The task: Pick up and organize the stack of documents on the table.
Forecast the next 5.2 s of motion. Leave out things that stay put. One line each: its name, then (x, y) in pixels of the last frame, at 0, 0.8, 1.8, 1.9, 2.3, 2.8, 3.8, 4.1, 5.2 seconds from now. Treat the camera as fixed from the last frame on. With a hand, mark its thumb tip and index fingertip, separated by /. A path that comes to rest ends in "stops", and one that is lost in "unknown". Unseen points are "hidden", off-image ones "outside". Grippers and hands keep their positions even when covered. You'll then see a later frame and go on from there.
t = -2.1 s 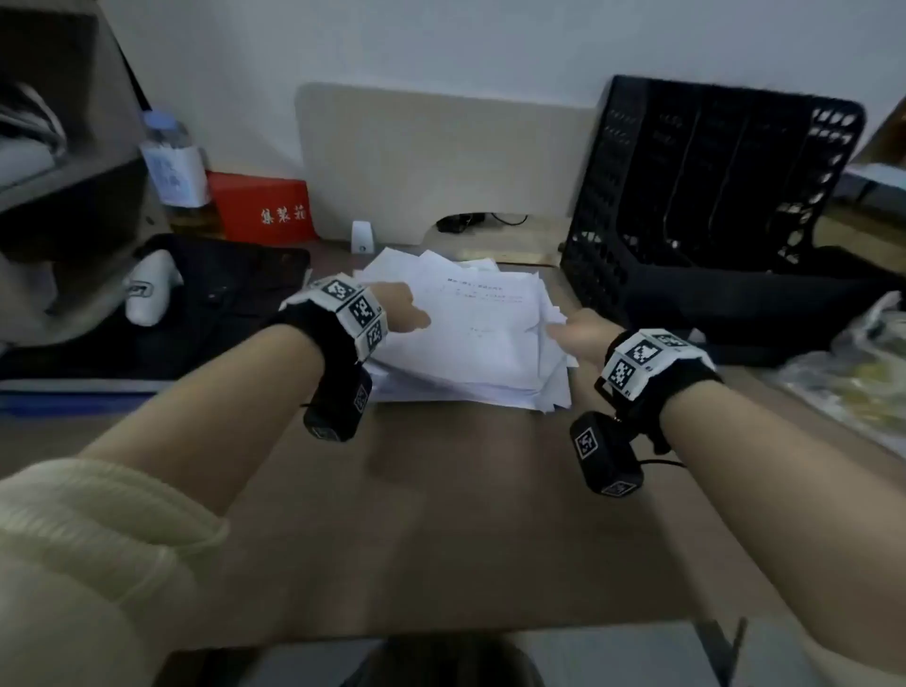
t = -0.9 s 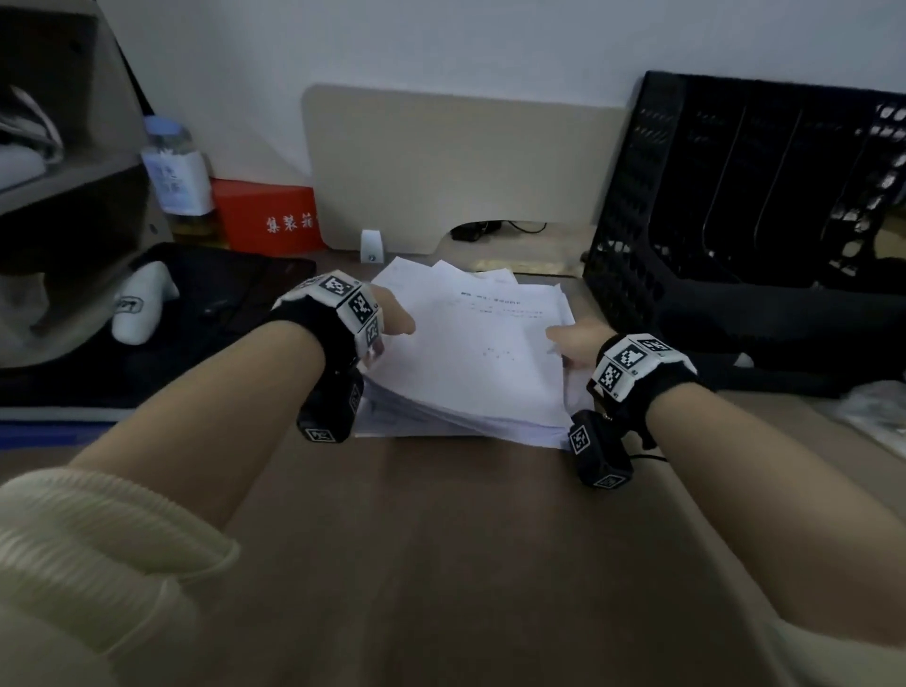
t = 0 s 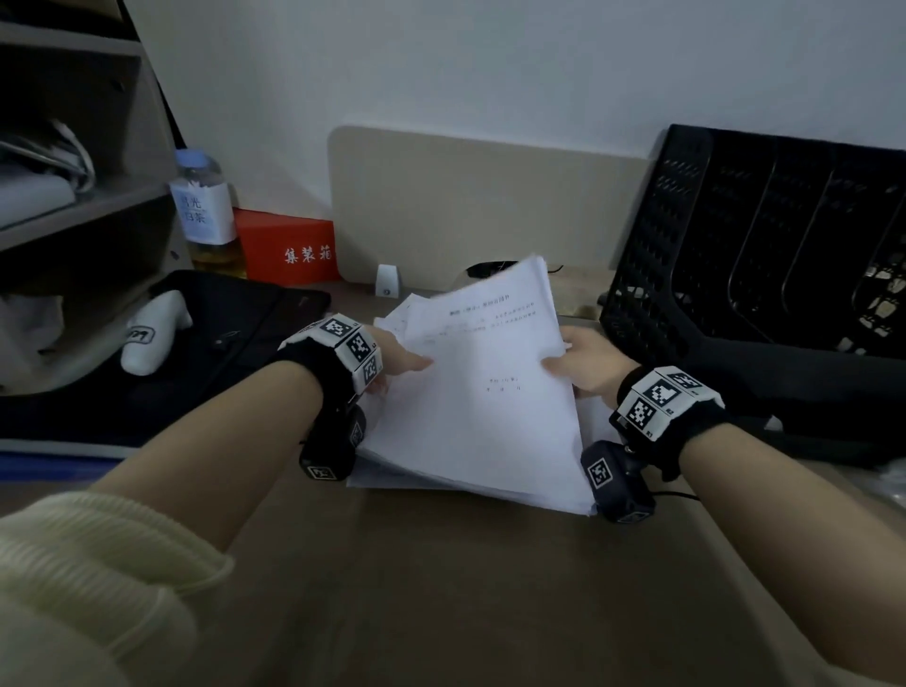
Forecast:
stack of white documents: (478, 385) (507, 228) (444, 322) (431, 336) (433, 357) (434, 362) (430, 364) (432, 371) (432, 379)
contract with title page: hidden hidden (552, 413) (552, 413) (543, 429) (526, 448) (523, 458) (545, 317) (433, 381)
left hand: (437, 356)/(389, 368) (466, 243)/(466, 245) (402, 314)/(399, 318) (395, 326)/(390, 327) (391, 349)/(386, 348) (379, 369)/(370, 373) (374, 363)/(357, 367) (373, 368)/(361, 369) (393, 351)/(378, 366)
right hand: (551, 364)/(534, 352) (538, 252)/(530, 240) (551, 323)/(549, 324) (568, 343)/(569, 344) (554, 379)/(568, 369) (549, 378)/(578, 359) (586, 380)/(594, 381) (625, 267)/(618, 264) (465, 341)/(460, 349)

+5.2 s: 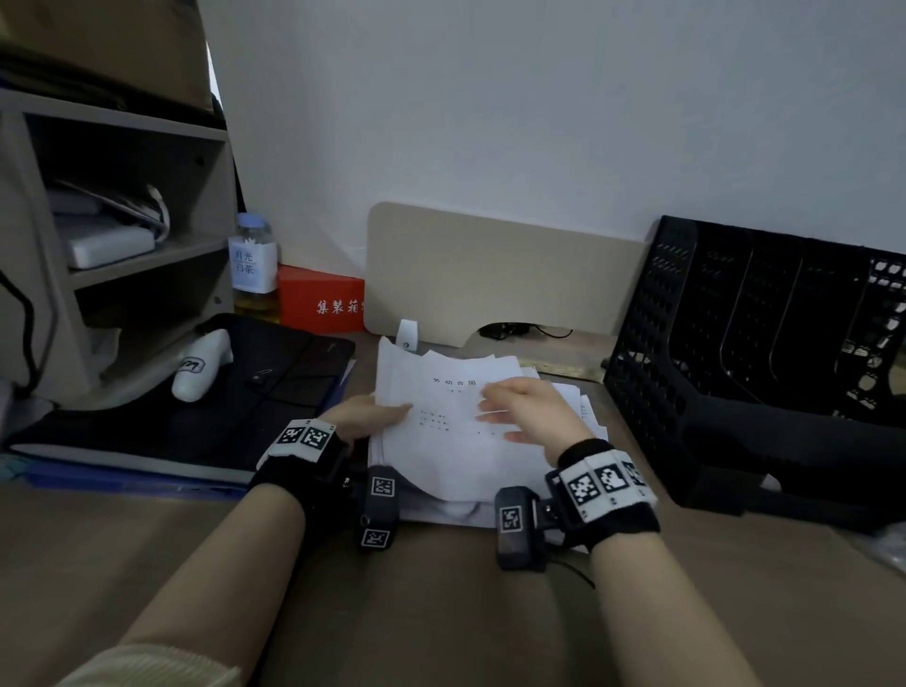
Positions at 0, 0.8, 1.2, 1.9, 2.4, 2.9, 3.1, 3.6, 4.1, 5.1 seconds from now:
stack of white documents: (450, 422) (494, 337) (490, 316) (473, 325) (430, 345) (418, 380) (422, 387) (441, 391) (424, 395) (395, 357)
contract with title page: (453, 422) (495, 339) (491, 319) (470, 327) (430, 344) (418, 380) (422, 387) (441, 391) (424, 395) (396, 357)
stapled printed text pages: hidden hidden (458, 464) (458, 464) (458, 464) (476, 458) (480, 466) (456, 494) (513, 422) (590, 335)
left hand: (415, 395)/(397, 410) (430, 347)/(445, 340) (436, 365)/(443, 355) (446, 372)/(441, 361) (394, 368)/(394, 377) (387, 394)/(379, 401) (388, 396)/(374, 402) (402, 403)/(394, 410) (391, 397)/(378, 404) (367, 369)/(362, 368)
right hand: (484, 386)/(479, 393) (552, 374)/(546, 360) (522, 355)/(518, 347) (522, 368)/(517, 363) (535, 396)/(532, 395) (528, 427)/(521, 423) (522, 439)/(518, 433) (505, 426)/(511, 433) (539, 396)/(528, 413) (605, 381)/(594, 374)

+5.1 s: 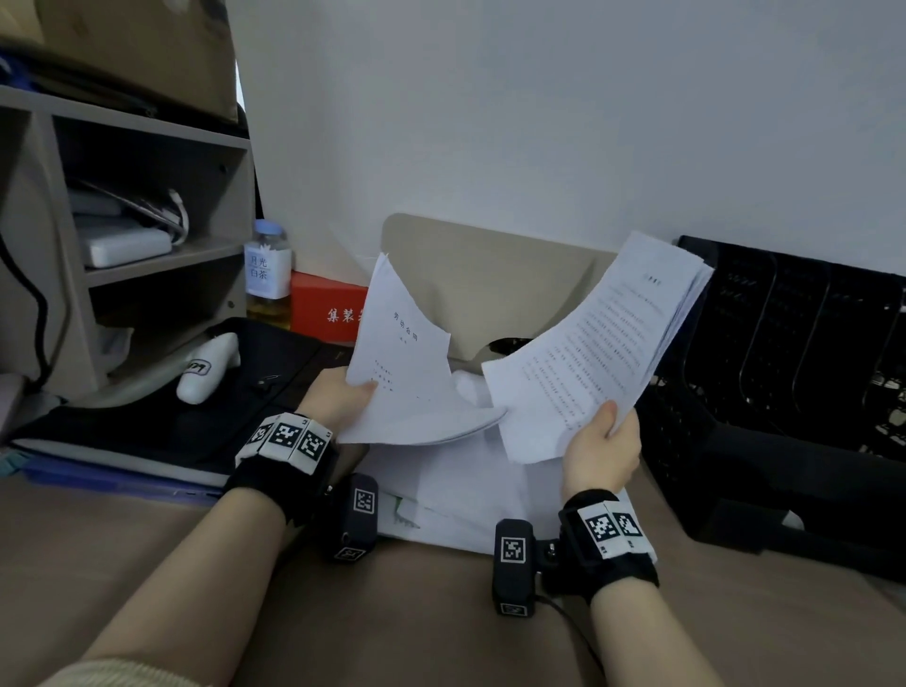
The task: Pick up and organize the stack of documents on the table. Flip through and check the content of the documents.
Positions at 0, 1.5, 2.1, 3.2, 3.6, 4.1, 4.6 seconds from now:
stack of white documents: (402, 368) (473, 369) (481, 325) (436, 356) (421, 372) (407, 334) (401, 321)
stapled printed text pages: (602, 354) (480, 360) (481, 325) (435, 350) (421, 368) (408, 332) (396, 321)
sheet with printed grid table: hidden hidden hidden (520, 481) (518, 463) (500, 459) (482, 458)
left hand: (372, 380)/(368, 379) (408, 312)/(434, 349) (431, 383)/(436, 353) (404, 370)/(405, 375) (392, 378)/(392, 385) (374, 351)/(373, 355) (372, 344)/(371, 342)
right hand: (618, 403)/(606, 396) (534, 395)/(529, 380) (547, 376)/(551, 359) (546, 410)/(550, 392) (580, 439)/(590, 427) (568, 437)/(589, 426) (468, 485)/(470, 437)

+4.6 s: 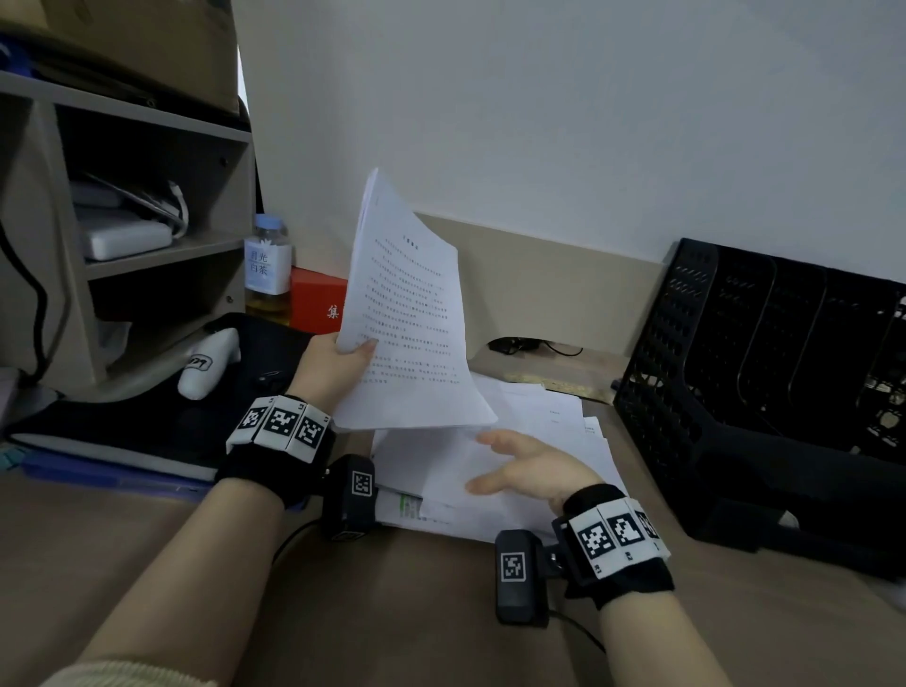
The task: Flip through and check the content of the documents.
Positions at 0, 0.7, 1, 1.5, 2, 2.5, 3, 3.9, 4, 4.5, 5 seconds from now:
stack of white documents: (405, 319) (414, 315) (417, 308) (421, 305) (418, 301) (416, 296) (407, 281) (440, 298) (446, 300) (439, 313) (493, 377)
stapled printed text pages: (405, 319) (414, 315) (417, 308) (421, 305) (418, 301) (416, 296) (407, 281) (442, 283) (449, 286) (439, 292) hidden
sheet with printed grid table: (488, 453) (488, 453) (488, 453) (488, 453) (491, 448) (492, 439) (513, 411) (521, 394) (503, 414) (495, 408) (508, 384)
left hand: (376, 341)/(374, 339) (383, 340)/(383, 337) (386, 337)/(385, 332) (388, 335)/(389, 330) (386, 333)/(385, 326) (385, 330)/(382, 325) (378, 325)/(382, 318) (409, 369)/(416, 376) (410, 366)/(420, 372) (416, 341)/(417, 369) (426, 333)/(440, 379)
right hand: (472, 483)/(473, 435) (460, 520)/(460, 443) (475, 515)/(461, 446) (482, 522)/(457, 447) (470, 518)/(442, 454) (460, 482)/(456, 464) (547, 414)/(534, 412) (605, 405)/(588, 406) (587, 403)/(578, 407) (540, 436)/(547, 399) (557, 405)/(563, 390)

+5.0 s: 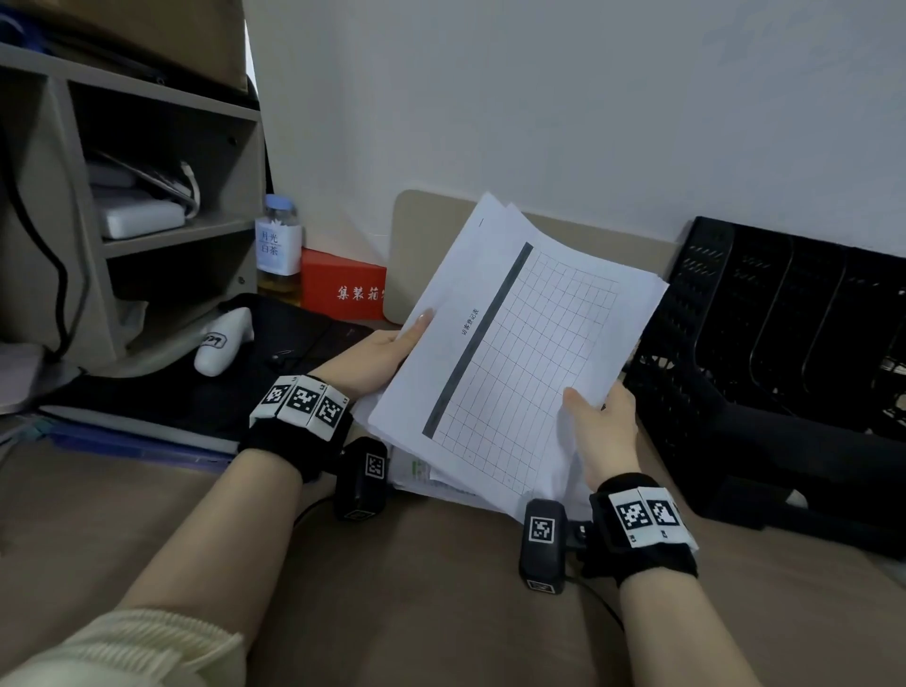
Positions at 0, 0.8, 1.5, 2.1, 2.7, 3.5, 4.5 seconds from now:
stack of white documents: (503, 354) (544, 285) (512, 324) (458, 334) (456, 339) (425, 301) (402, 274)
sheet with printed grid table: (517, 361) (548, 285) (512, 324) (461, 338) (460, 343) (432, 304) (409, 274)
handwritten form sheet: (483, 450) (483, 450) (483, 450) (483, 450) (556, 433) (608, 393) (577, 358)
left hand: (436, 310)/(449, 357) (467, 343)/(478, 335) (450, 324)/(451, 329) (420, 325)/(413, 339) (418, 328)/(411, 340) (390, 300)/(394, 299) (371, 281)/(381, 299)
right hand: (566, 383)/(572, 368) (595, 333)/(608, 315) (554, 350)/(547, 353) (582, 427)/(599, 417) (568, 438)/(568, 435) (609, 415)/(623, 375) (559, 372)/(563, 360)

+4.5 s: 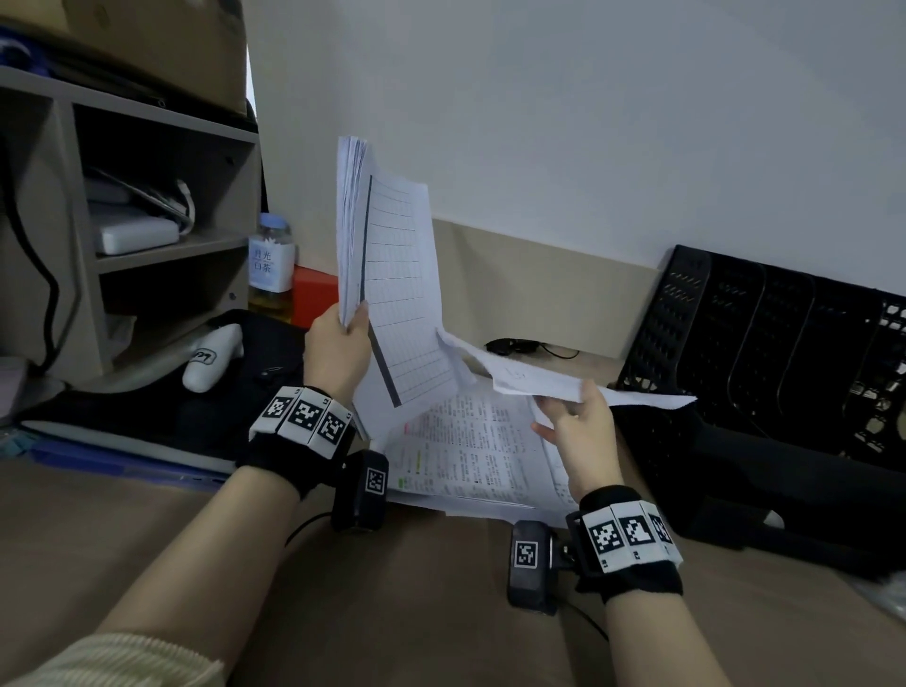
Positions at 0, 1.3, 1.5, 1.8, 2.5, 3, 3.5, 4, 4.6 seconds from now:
stack of white documents: (394, 295) (508, 306) (508, 300) (463, 309) (474, 315) (481, 306) (512, 315) (445, 286) (437, 289)
sheet with printed grid table: (401, 295) (549, 253) (528, 238) (455, 226) hidden hidden hidden hidden hidden
handwritten form sheet: (559, 382) (518, 335) (511, 350) (494, 359) (483, 324) (487, 310) (516, 317) (449, 288) (441, 290)
left hand: (363, 301)/(372, 318) (504, 337)/(501, 348) (466, 328)/(474, 331) (429, 300)/(438, 296) (446, 301)/(454, 296) (441, 300)/(448, 292) (483, 328)/(486, 314) (418, 303)/(423, 296) (412, 304)/(416, 293)
right hand: (546, 393)/(549, 381) (473, 383)/(464, 356) (462, 388)/(477, 342) (542, 405)/(562, 388) (543, 404)/(567, 400) (551, 389)/(578, 410) (564, 383)/(560, 377) (557, 413)/(548, 417) (494, 484)/(530, 464)

